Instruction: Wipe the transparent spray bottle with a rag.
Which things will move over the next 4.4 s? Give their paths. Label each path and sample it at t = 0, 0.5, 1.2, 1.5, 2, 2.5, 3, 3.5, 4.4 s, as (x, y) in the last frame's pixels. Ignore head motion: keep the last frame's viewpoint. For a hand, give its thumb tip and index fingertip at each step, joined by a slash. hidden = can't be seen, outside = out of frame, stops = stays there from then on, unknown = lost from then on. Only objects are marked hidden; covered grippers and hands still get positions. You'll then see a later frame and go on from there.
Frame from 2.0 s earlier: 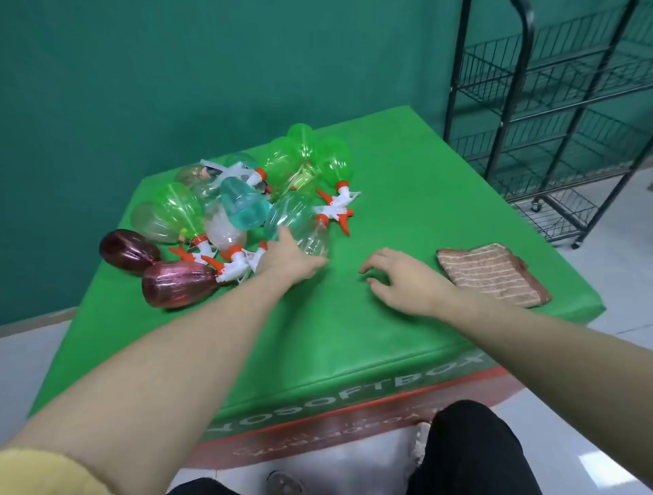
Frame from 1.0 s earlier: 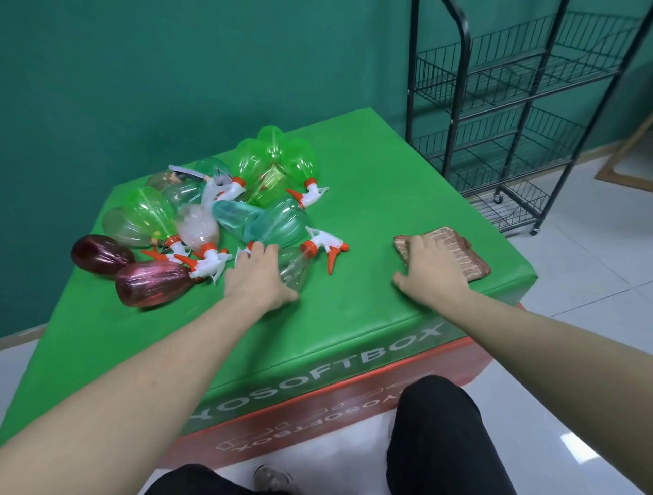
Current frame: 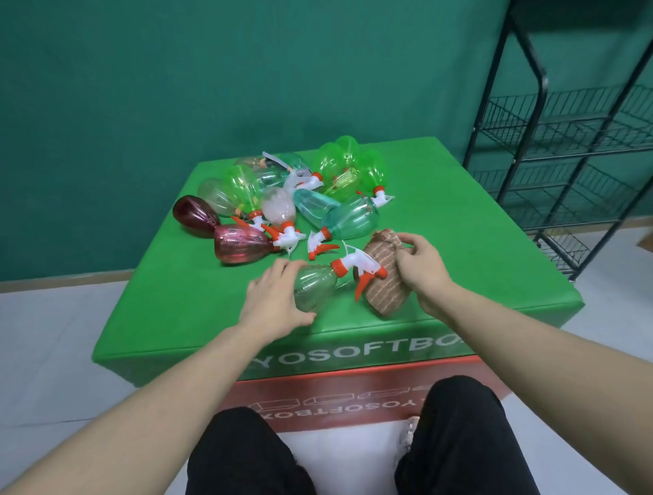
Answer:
transparent spray bottle: (317, 283) (322, 287) (327, 298) (327, 296) (325, 290) (323, 291) (322, 283) (320, 293) (320, 294)
brown striped rag: (388, 274) (364, 293) (369, 265) (364, 263) (382, 280) (363, 261) (386, 286) (369, 252) (347, 277)
left hand: (318, 315)/(303, 258) (334, 310)/(321, 260) (328, 314)/(334, 272) (329, 315)/(332, 271) (332, 313)/(329, 267) (332, 311)/(328, 266) (334, 308)/(324, 263) (325, 319)/(322, 266) (325, 317)/(325, 268)
right hand: (399, 254)/(396, 239) (370, 267)/(364, 267) (366, 271)/(363, 269) (365, 270)/(360, 267) (386, 282)/(380, 294) (368, 273)/(361, 281) (389, 285)/(378, 291) (384, 263)/(366, 260) (365, 290)/(346, 268)

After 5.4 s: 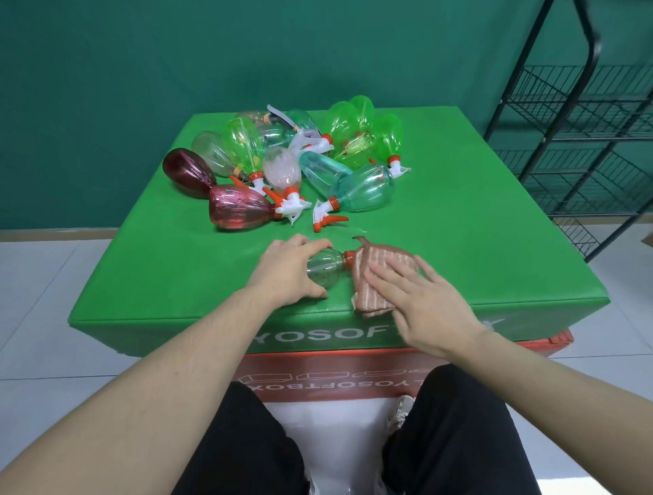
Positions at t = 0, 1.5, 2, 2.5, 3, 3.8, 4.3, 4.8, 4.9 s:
brown striped rag: (377, 276) (378, 226) (349, 264) (376, 237) (354, 208) (351, 207) (339, 206) (337, 215) (344, 213)
left hand: (331, 293)/(330, 237) (332, 274)/(321, 238) (333, 254)/(320, 232) (327, 244)/(325, 230) (348, 259)/(334, 228) (348, 263)/(337, 229) (342, 263)/(339, 240) (337, 251)/(325, 231) (334, 249)/(317, 226)
right hand: (395, 309)/(373, 278) (392, 245)/(377, 211) (366, 275)/(343, 243) (388, 230)/(371, 225) (352, 214)/(349, 200) (340, 215)/(345, 192) (325, 226)/(325, 195) (334, 225)/(330, 212) (344, 223)/(332, 226)

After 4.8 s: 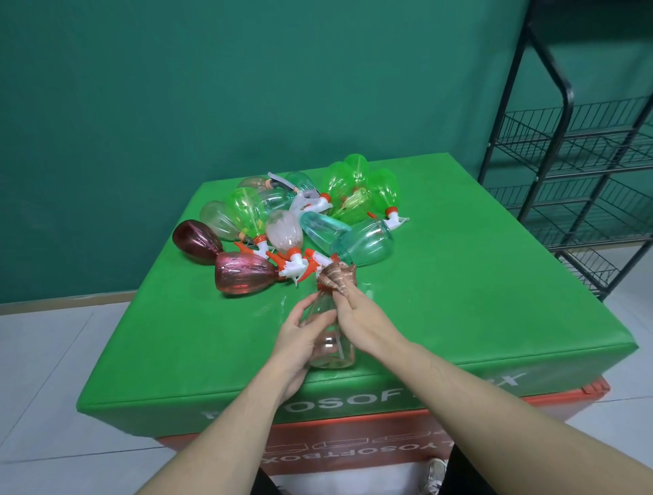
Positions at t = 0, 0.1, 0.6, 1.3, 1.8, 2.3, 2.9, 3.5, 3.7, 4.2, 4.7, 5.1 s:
brown striped rag: (338, 278) (344, 275) (354, 286) (360, 289) (352, 286) (346, 263) (321, 281) (319, 304) (322, 311) (321, 323) (321, 290) (318, 325)
left hand: (340, 315)/(327, 293) (337, 313)/(319, 288) (340, 318)/(327, 298) (349, 315)/(340, 290) (347, 307)/(336, 289) (338, 311)/(335, 293) (316, 297)/(336, 296) (308, 309)/(329, 300) (305, 307)/(329, 301) (322, 307)/(323, 299) (320, 306)/(331, 302) (307, 301)/(328, 301)
right hand: (335, 289)/(330, 274) (345, 286)/(333, 288) (355, 279)/(341, 278) (356, 276)/(339, 290) (348, 302)/(337, 282) (347, 274)/(333, 256) (323, 286)/(318, 277) (331, 314)/(314, 305) (333, 336)/(315, 324) (327, 325)/(316, 301) (326, 281)/(323, 262) (327, 326)/(318, 299)

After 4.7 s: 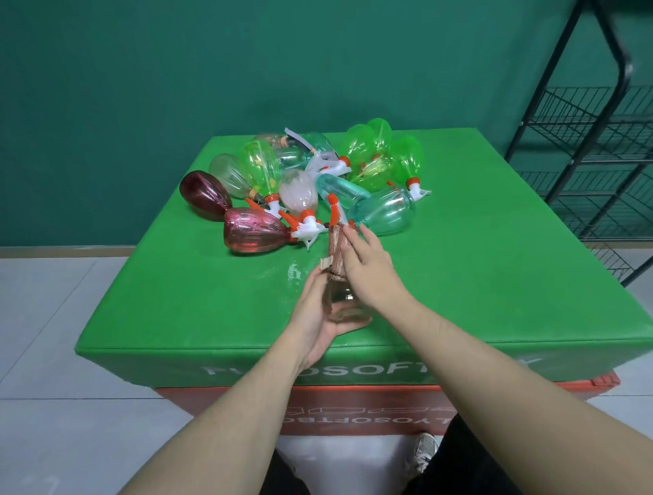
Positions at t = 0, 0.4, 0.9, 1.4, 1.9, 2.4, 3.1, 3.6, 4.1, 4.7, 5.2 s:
brown striped rag: (338, 253) (334, 288) (340, 298) (334, 256) (334, 280) (339, 297) (330, 259) (335, 287) (342, 300) (331, 254) (335, 286)
left hand: (336, 270)/(345, 268) (323, 262)/(342, 267) (332, 264)/(344, 265) (338, 274)/(348, 271) (331, 271)/(350, 268) (336, 265)/(336, 274) (330, 272)/(348, 274) (335, 266)/(346, 265) (338, 274)/(342, 270) (336, 271)/(338, 259) (329, 270)/(335, 264)
right hand: (344, 244)/(342, 225) (344, 290)/(334, 262) (346, 300)/(342, 266) (344, 247)/(338, 229) (348, 274)/(339, 252) (347, 308)/(337, 277) (342, 249)/(339, 228) (348, 289)/(340, 261) (348, 310)/(345, 277) (341, 249)/(337, 227) (347, 288)/(343, 259)

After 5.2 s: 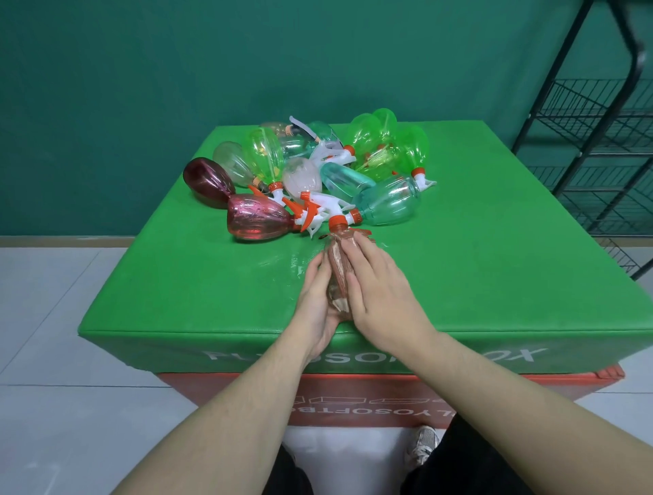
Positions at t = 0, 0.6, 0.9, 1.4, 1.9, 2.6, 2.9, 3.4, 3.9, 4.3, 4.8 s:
brown striped rag: (339, 270) (348, 283) (331, 263) (335, 250) (339, 287) (341, 251) (342, 258) (345, 285) (351, 274) (345, 245) (347, 275)
left hand: (333, 256)/(339, 250) (344, 252)/(344, 252) (336, 259)/(348, 252) (341, 254)/(346, 247) (332, 251)/(336, 255) (339, 255)/(349, 246) (335, 255)/(345, 246) (327, 257)/(333, 250) (346, 254)/(348, 249) (346, 259)/(346, 248) (340, 261)/(348, 255)
right hand: (351, 272)/(347, 244) (351, 287)/(349, 254) (342, 255)/(338, 229) (346, 245)/(342, 220) (349, 292)/(345, 259) (355, 240)/(347, 221) (353, 250)/(340, 229) (354, 292)/(346, 263) (362, 268)/(352, 243) (357, 235)/(350, 217) (357, 275)/(352, 247)

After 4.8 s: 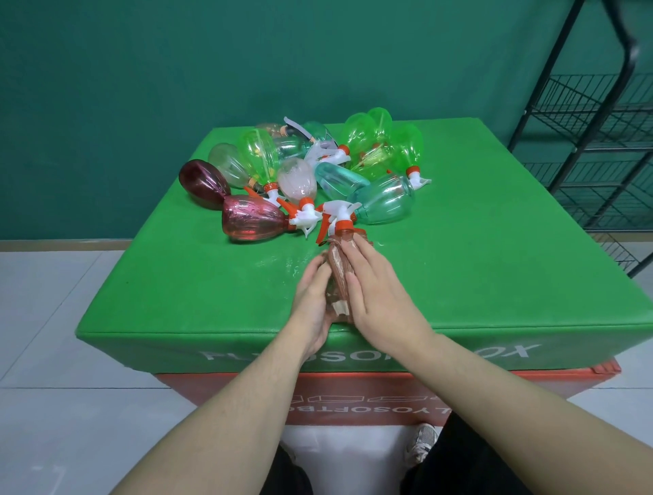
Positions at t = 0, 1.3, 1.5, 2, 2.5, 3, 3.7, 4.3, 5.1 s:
brown striped rag: (340, 275) (332, 257) (330, 271) (344, 278) (340, 241) (343, 269) (338, 277) (336, 245) (348, 277)
right hand: (349, 274)/(344, 246) (337, 253)/(333, 232) (339, 274)/(336, 245) (348, 288)/(342, 257) (349, 233)/(345, 214) (351, 269)/(346, 238) (346, 277)/(336, 248) (346, 241)/(341, 220) (352, 284)/(346, 251)

